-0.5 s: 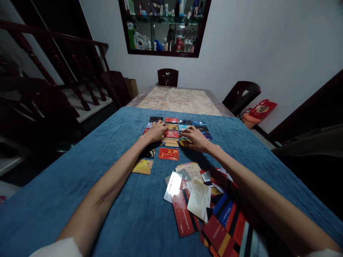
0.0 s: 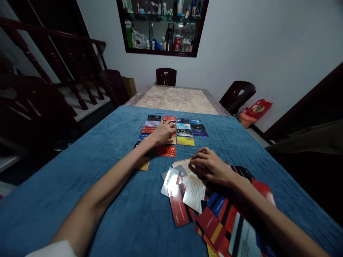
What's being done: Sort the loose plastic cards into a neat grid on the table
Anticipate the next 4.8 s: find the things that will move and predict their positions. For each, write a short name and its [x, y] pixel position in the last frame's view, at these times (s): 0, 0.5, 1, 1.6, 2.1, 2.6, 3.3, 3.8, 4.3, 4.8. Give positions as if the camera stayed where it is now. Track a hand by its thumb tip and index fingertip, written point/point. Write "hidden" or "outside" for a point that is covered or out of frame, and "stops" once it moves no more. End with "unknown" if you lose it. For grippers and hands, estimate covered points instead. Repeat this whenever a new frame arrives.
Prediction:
black card with cream back: [194, 192] [194, 192] [190, 189] [186, 182] [186, 179] [186, 168] [186, 171] [186, 173] stops
left hand: [171, 138]/[172, 137] [182, 164]/[180, 165] [186, 188]/[186, 189] [185, 194]/[183, 184] [184, 187]/[181, 186] [177, 173]/[183, 170] [176, 173]/[184, 167] [176, 175]/[184, 170] [174, 174]/[183, 168] [173, 173]/[182, 167]
right hand: [194, 167]/[188, 166] [199, 182]/[187, 179] [193, 182]/[185, 177] [191, 183]/[186, 173] [198, 181]/[189, 176] [199, 171]/[192, 166] [202, 169]/[194, 167] [202, 171]/[194, 168] [197, 175]/[190, 166] [194, 176]/[187, 162]

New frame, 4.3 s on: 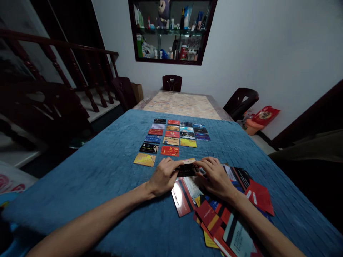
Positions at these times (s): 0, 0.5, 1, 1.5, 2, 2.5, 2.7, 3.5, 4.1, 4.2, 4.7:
black card with cream back: [186, 170] [185, 170] [184, 168] [177, 163] [156, 149] [149, 148] stops
left hand: [177, 170]/[185, 165] [176, 169]/[184, 163] [176, 169]/[183, 161] [167, 167]/[175, 154] [149, 151]/[154, 146] [141, 151]/[147, 146] [141, 151]/[147, 146] [140, 151]/[147, 147] [141, 150]/[146, 148] stops
right hand: [198, 172]/[192, 163] [196, 173]/[189, 159] [196, 171]/[190, 160] [187, 169]/[182, 155] [165, 156]/[164, 145] [156, 154]/[156, 147] [155, 154]/[155, 147] [155, 154]/[155, 149] [155, 153]/[155, 150] [155, 154]/[155, 150] [163, 153]/[161, 149]

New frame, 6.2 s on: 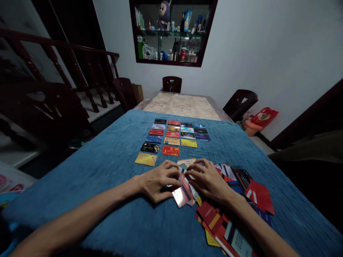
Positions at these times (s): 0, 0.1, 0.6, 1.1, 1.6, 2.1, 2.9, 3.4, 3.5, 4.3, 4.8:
dark red card with magnetic stripe: [178, 187] [177, 185] [181, 184] [183, 173] [182, 166] [182, 166] [183, 164] [181, 165] [180, 164] [182, 165] [180, 162]
left hand: [173, 194]/[182, 189] [173, 192]/[182, 187] [178, 188]/[180, 180] [177, 174]/[179, 174] [173, 166]/[178, 166] [172, 166]/[178, 163] [181, 167]/[184, 163] [176, 164]/[178, 165] [175, 164]/[176, 164] [171, 164]/[178, 157] [169, 162]/[176, 156]
right hand: [190, 180]/[184, 175] [190, 180]/[184, 175] [183, 195]/[180, 182] [189, 175]/[184, 173] [194, 170]/[187, 167] [193, 170]/[186, 165] [194, 163]/[184, 162] [188, 165]/[182, 161] [189, 166]/[183, 161] [191, 166]/[185, 163] [187, 168]/[184, 159]

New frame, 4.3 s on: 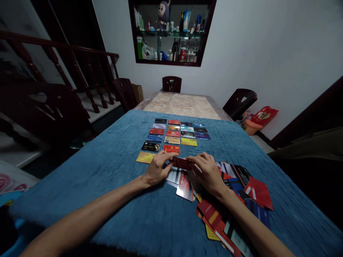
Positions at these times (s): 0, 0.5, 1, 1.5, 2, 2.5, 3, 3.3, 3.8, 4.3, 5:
dark red card with magnetic stripe: [182, 163] [180, 160] [179, 160] [178, 159] [174, 154] [165, 141] [158, 131] stops
left hand: [172, 162]/[178, 155] [170, 160]/[176, 155] [169, 159]/[174, 152] [170, 163]/[175, 152] [166, 159]/[173, 146] [159, 145]/[164, 136] [152, 135]/[156, 130] [151, 133]/[154, 129] [151, 133]/[153, 132] [152, 134]/[152, 134] [152, 134]/[152, 135]
right hand: [191, 164]/[185, 161] [188, 165]/[184, 157] [189, 164]/[186, 156] [189, 165]/[186, 155] [184, 162]/[181, 150] [173, 148]/[171, 138] [165, 137]/[165, 131] [164, 134]/[163, 130] [163, 135]/[163, 133] stops

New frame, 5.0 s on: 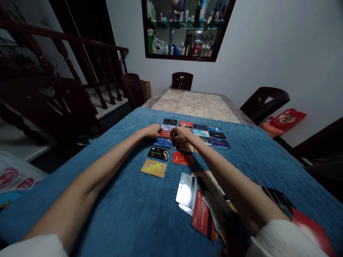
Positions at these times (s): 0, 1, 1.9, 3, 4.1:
silver card with magnetic stripe: [186, 190] [186, 190] [186, 190] [185, 180] [187, 174]
left hand: [160, 136]/[160, 137] [163, 134]/[165, 132] [188, 192]/[187, 189] [187, 199]/[183, 186] [173, 177]/[180, 176]
right hand: [172, 139]/[172, 136] [194, 148]/[190, 145] [199, 184]/[184, 180] [194, 184]/[186, 177] [198, 173]/[192, 172]

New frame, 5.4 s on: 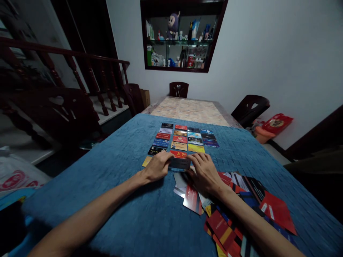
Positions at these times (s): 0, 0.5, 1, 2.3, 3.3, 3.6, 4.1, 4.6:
silver card with magnetic stripe: [180, 163] [180, 163] [183, 158] [168, 129] stops
left hand: [168, 161]/[175, 161] [170, 161]/[176, 159] [171, 159]/[177, 154] [161, 133]/[165, 126] [161, 132]/[165, 129] [160, 132]/[165, 130] stops
right hand: [187, 167]/[184, 158] [189, 165]/[185, 159] [190, 162]/[187, 154] [176, 134]/[172, 126] [173, 132]/[171, 132] stops

